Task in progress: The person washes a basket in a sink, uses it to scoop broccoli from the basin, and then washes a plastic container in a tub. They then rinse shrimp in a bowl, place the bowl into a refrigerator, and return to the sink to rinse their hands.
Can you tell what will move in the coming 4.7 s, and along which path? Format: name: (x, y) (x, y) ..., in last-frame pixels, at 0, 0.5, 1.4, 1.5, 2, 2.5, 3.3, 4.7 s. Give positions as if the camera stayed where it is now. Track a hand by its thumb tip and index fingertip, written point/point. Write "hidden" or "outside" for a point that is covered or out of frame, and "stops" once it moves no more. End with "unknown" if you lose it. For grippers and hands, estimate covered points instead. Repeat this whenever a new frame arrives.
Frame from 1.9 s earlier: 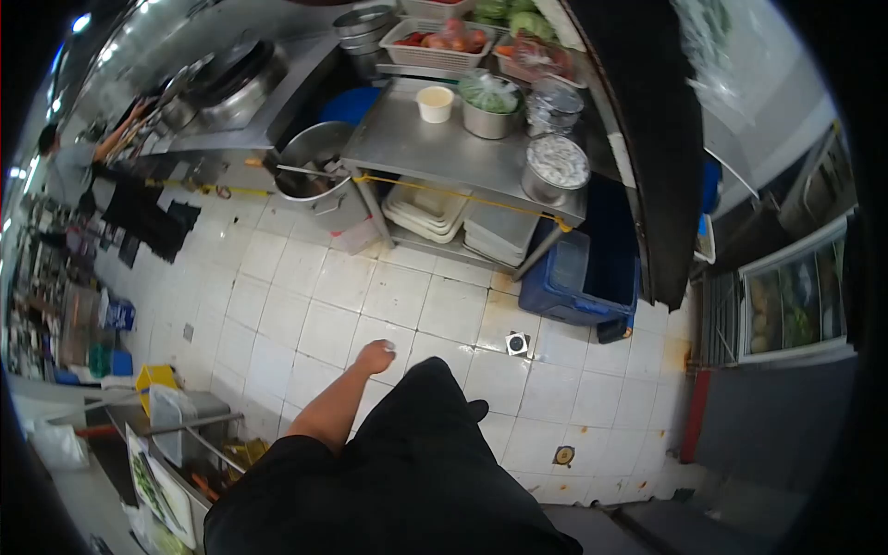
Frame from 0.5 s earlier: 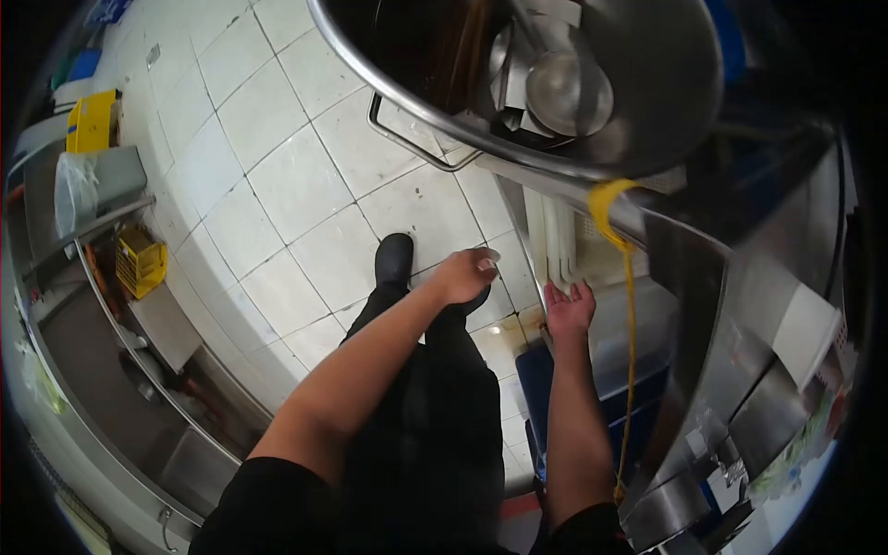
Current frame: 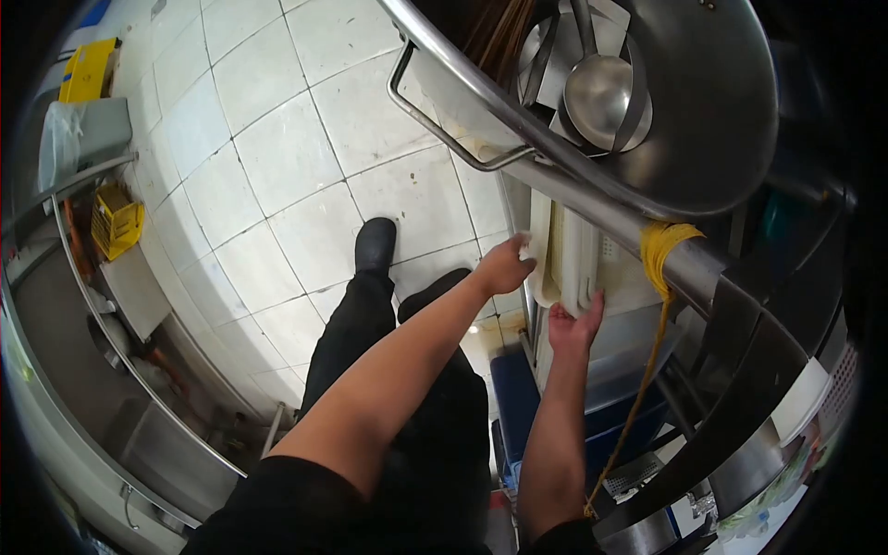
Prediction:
white perforated plastic basket: (547, 253) (560, 263) (471, 506) (352, 546) outside hidden hidden hidden
stack of white plastic baskets: (594, 264) (592, 277) (594, 310) (583, 287) (585, 411) hidden hidden hidden
left hand: (532, 256)/(525, 234) (549, 240)/(539, 223) (359, 473)/(317, 440) (280, 496)/(231, 455) outside/(149, 537) unknown
right hand: (597, 283)/(580, 279) (598, 308)/(600, 295) (590, 363)/(598, 340) (589, 341)/(588, 319) (529, 456)/(484, 399) unknown

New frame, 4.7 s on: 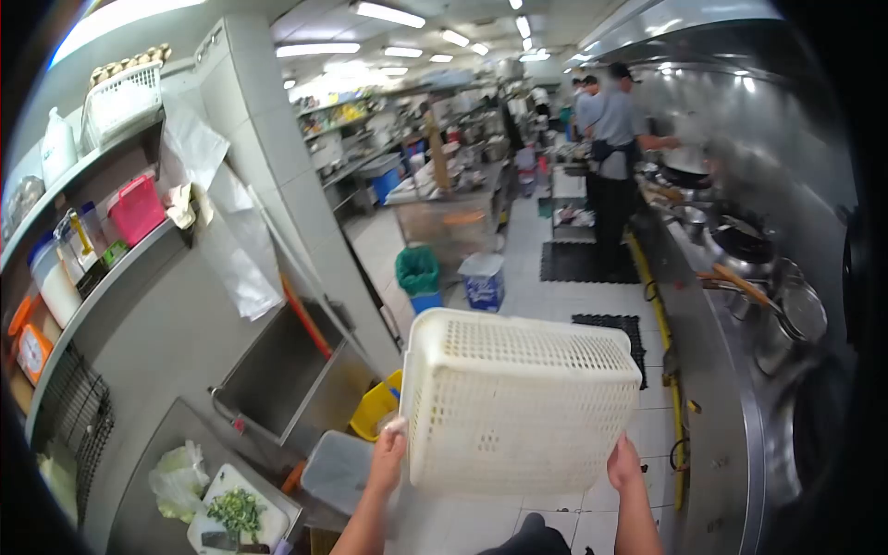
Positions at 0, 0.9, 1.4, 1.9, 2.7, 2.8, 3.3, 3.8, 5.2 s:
white perforated plastic basket: (520, 402) (442, 268) (431, 250) (405, 253) (357, 249) (355, 255) (344, 240) (348, 232) (403, 200)
left hand: (394, 430)/(402, 419) (369, 291)/(390, 296) (395, 268)/(392, 263) (385, 170)/(400, 169) (362, 169)/(377, 166) (353, 172)/(368, 168) (323, 168)/(340, 165) (330, 161)/(341, 159) (361, 149)/(373, 146)
right hand: (619, 426)/(601, 418) (515, 253)/(502, 260) (482, 235)/(478, 242) (441, 254)/(439, 256) (385, 241)/(383, 243) (385, 247)/(384, 249) (366, 235)/(367, 237) (364, 227)/(366, 229) (402, 200)/(408, 205)

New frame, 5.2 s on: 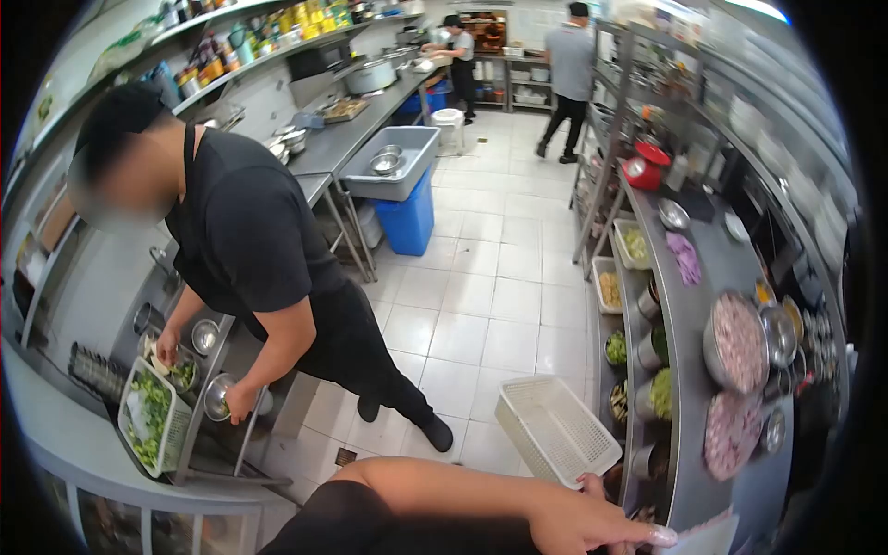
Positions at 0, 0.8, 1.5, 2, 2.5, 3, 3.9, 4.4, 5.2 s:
white perforated plastic basket: (555, 430) (542, 262) (391, 174) (327, 189) (242, 227) (229, 242) (227, 250) (225, 256) (208, 252)
left hand: outside/(672, 538) (563, 194)/(619, 211) (463, 102)/(481, 101) (375, 105)/(394, 97) (298, 111)/(308, 110) (273, 116)/(288, 123) (261, 127)/(274, 125) (176, 182)/(183, 176) (181, 281)/(171, 293)
right hand: (578, 475)/(579, 465) (560, 290)/(559, 284) (451, 180)/(443, 178) (382, 178)/(375, 177) (288, 190)/(280, 196) (266, 206)/(260, 211) (261, 212)/(258, 219) (259, 212)/(256, 221) (246, 216)/(240, 223)

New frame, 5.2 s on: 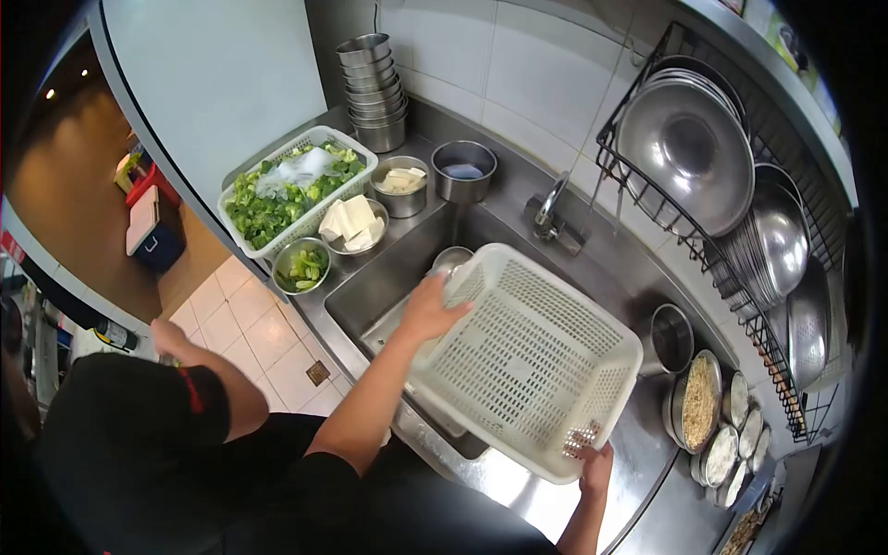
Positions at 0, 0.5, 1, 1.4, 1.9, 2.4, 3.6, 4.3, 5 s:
white perforated plastic basket: (524, 361) (444, 314) (444, 312) (444, 312) (464, 321) (471, 272) (462, 331) stops
blue and green scouring sponge: (463, 171) (463, 171) (456, 164) (469, 142) (488, 316) (485, 341) hidden hidden hidden
left hand: (463, 297)/(446, 267) (383, 315)/(384, 307) (390, 318)/(386, 311) (388, 316)/(384, 311) (400, 311)/(403, 301) (398, 267)/(399, 250) (436, 335)/(441, 310) (438, 343)/(440, 312) (442, 340)/(445, 311)
right hand: (580, 446)/(585, 421) (517, 299)/(524, 279) (451, 169)/(460, 156) (466, 146)/(474, 140) (505, 311)/(498, 304) (478, 346)/(492, 330) (414, 381)/(416, 382) stops

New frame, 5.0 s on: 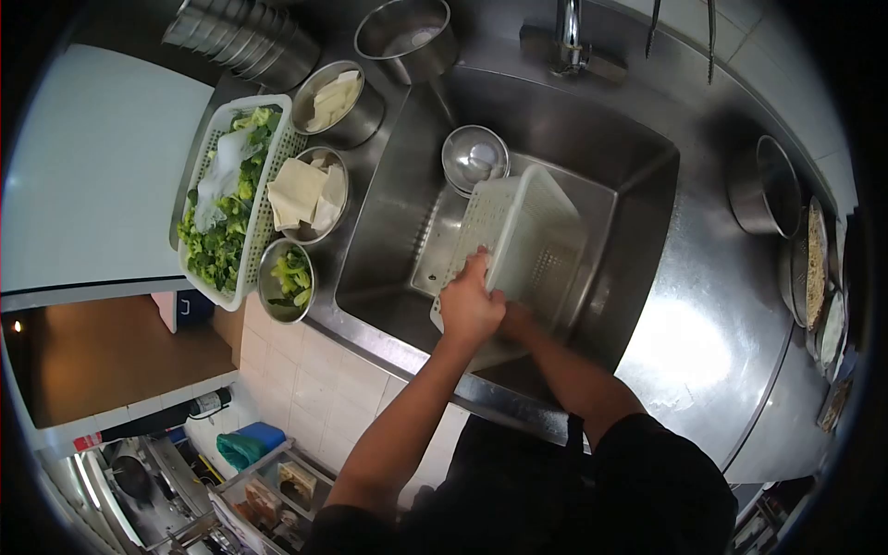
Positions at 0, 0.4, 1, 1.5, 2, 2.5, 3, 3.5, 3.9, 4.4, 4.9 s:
white perforated plastic basket: (513, 261) (516, 261) (509, 261) (512, 259) (511, 260) (512, 260) (513, 261) (520, 268) (535, 269) (541, 274) (539, 267)
blue and green scouring sponge: hidden hidden hidden hidden hidden hidden hidden hidden (480, 352) (485, 293) (523, 295)
left hand: (495, 287)/(482, 244) (498, 291)/(482, 247) (495, 286)/(484, 248) (490, 287)/(481, 252) (496, 285)/(485, 251) (496, 290)/(483, 249) (497, 292)/(482, 248) (480, 284)/(470, 255) (488, 276)/(484, 259) (488, 300)/(484, 256) (479, 303)/(478, 258)
right hand: (489, 315)/(491, 306) (490, 318)/(492, 311) (484, 311)/(489, 300) (490, 310)/(495, 304) (490, 312)/(494, 306) (494, 314)/(496, 306) (489, 311)/(495, 303) (457, 334)/(450, 319) (486, 324)/(477, 316) (480, 276)/(490, 261) (517, 283)/(534, 272)

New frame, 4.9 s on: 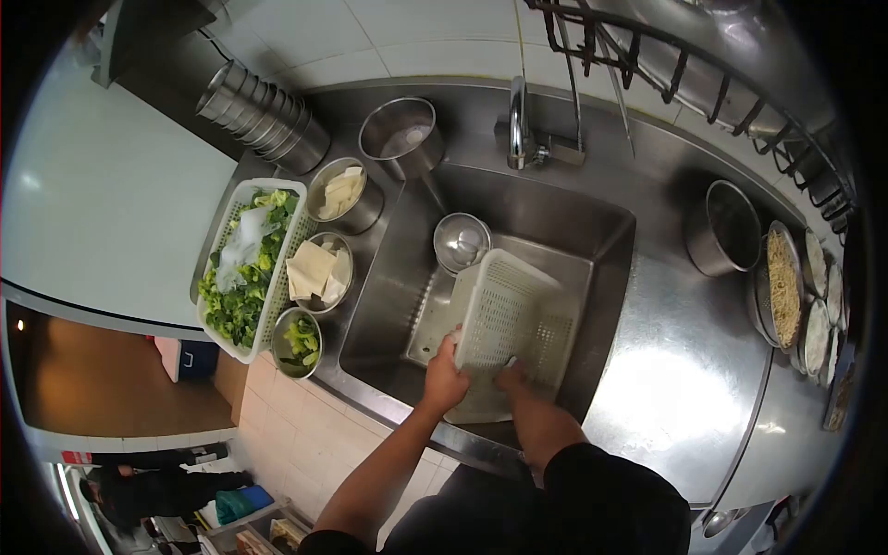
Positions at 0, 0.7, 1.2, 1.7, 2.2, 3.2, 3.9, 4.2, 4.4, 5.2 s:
white perforated plastic basket: (511, 333) (482, 336) (463, 318) (477, 326) (475, 336) (499, 305) (459, 283) (488, 291) (524, 288) (548, 298)
blue and green scouring sponge: (511, 364) (414, 129) (407, 127) stops
left hand: (461, 365)/(459, 328) (438, 354)/(435, 320) (415, 328)/(418, 295) (422, 338)/(424, 308) (428, 347)/(428, 316) (484, 250)/(490, 237) (400, 268)/(395, 253) (455, 247)/(459, 228) (504, 224)/(508, 205) (514, 207)/(511, 197)
right hand: (503, 352)/(519, 342) (450, 132)/(447, 134) (531, 181)/(535, 182) (518, 206)/(515, 208) (534, 228)/(525, 224) (522, 210)/(512, 194) (490, 196)/(497, 168) (542, 236)/(527, 195) (589, 272)/(580, 230) (588, 349)/(581, 282)

